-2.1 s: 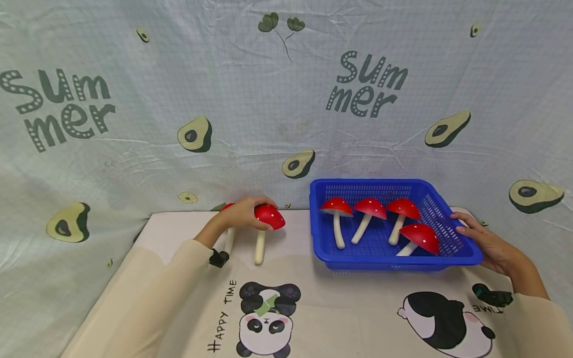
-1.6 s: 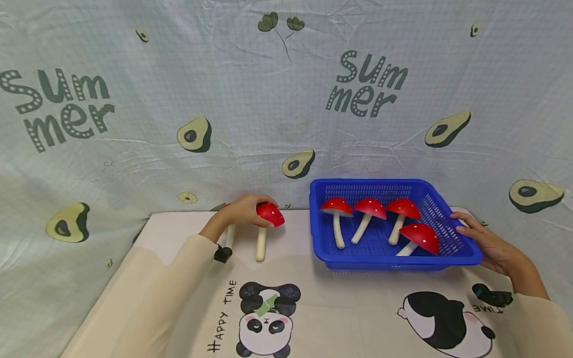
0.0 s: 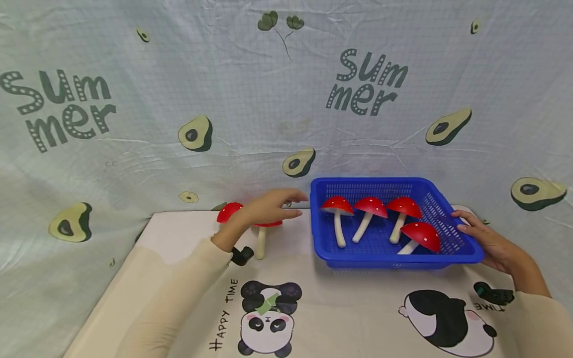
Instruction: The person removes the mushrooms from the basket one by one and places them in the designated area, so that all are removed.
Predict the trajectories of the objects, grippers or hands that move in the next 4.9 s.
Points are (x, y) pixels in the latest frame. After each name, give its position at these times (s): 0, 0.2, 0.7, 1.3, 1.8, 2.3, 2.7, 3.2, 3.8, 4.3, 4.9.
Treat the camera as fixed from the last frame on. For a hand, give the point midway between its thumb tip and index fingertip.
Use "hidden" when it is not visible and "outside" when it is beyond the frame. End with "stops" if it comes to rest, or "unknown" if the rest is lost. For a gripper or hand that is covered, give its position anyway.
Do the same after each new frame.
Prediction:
red-capped toy mushroom: (417, 240) (417, 240) (417, 240) (417, 240) (417, 240) (417, 240) (422, 244) (418, 246) (409, 240) (395, 223) (375, 207)
left hand: (301, 207) (318, 208) (352, 209) (388, 212) (407, 222) (421, 235) (421, 238) (418, 246) (412, 237) (402, 218) (385, 196)

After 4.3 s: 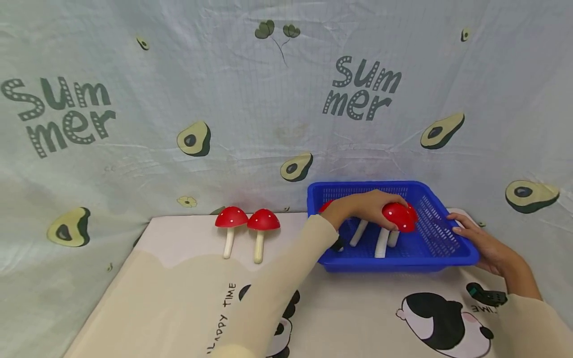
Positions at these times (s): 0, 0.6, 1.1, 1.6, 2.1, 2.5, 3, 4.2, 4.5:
red-capped toy mushroom: (392, 226) (372, 211) (337, 208) (311, 211) (293, 215) (283, 222) (281, 225) (286, 225) (288, 225)
left hand: (399, 221) (382, 199) (348, 193) (321, 197) (303, 200) (292, 207) (289, 212) stops

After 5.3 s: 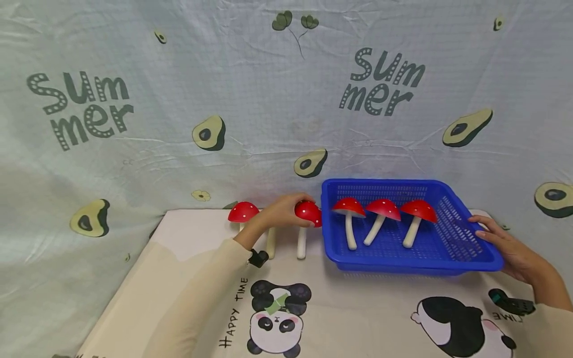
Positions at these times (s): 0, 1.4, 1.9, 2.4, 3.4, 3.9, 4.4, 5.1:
red-capped toy mushroom: (348, 218) (348, 218) (348, 218) (348, 218) (348, 218) (348, 218) (350, 222) (358, 202)
left hand: (310, 214) (314, 223) (315, 221) (314, 218) (361, 193) (358, 212) (358, 217) (366, 194)

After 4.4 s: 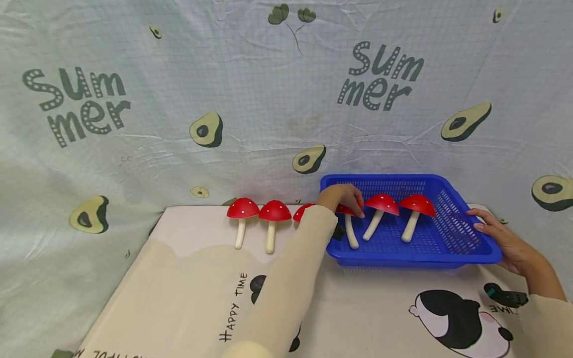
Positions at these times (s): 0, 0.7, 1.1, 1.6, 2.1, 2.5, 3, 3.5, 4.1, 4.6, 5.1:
red-capped toy mushroom: (348, 217) (356, 197) (351, 199) (337, 206) (325, 213) (311, 218) (282, 227) (262, 236) (244, 251) (234, 253) (224, 257)
left hand: (357, 213) (365, 189) (362, 188) (347, 193) (333, 202) (318, 208) (290, 217) (270, 226) (251, 240) (241, 243) (233, 247)

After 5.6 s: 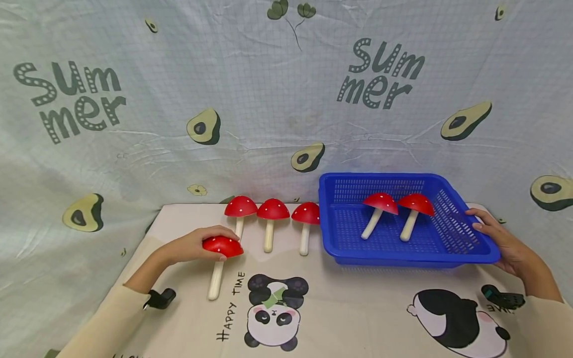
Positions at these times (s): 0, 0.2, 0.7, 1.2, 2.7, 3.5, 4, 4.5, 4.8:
left hand: (228, 249) (228, 251) (228, 253) (229, 252) (236, 220) (322, 203) (365, 195) (383, 190) (388, 192)

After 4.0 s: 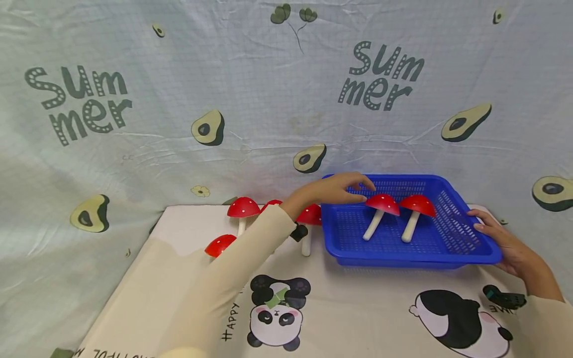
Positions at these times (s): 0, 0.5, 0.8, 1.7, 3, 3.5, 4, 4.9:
red-capped toy mushroom: (380, 212) (380, 212) (380, 212) (381, 212) (382, 219) (382, 206) (370, 215) (354, 229)
left hand: (366, 196) (385, 191) (389, 193) (389, 202) (392, 217) (394, 199) (382, 205) (365, 220)

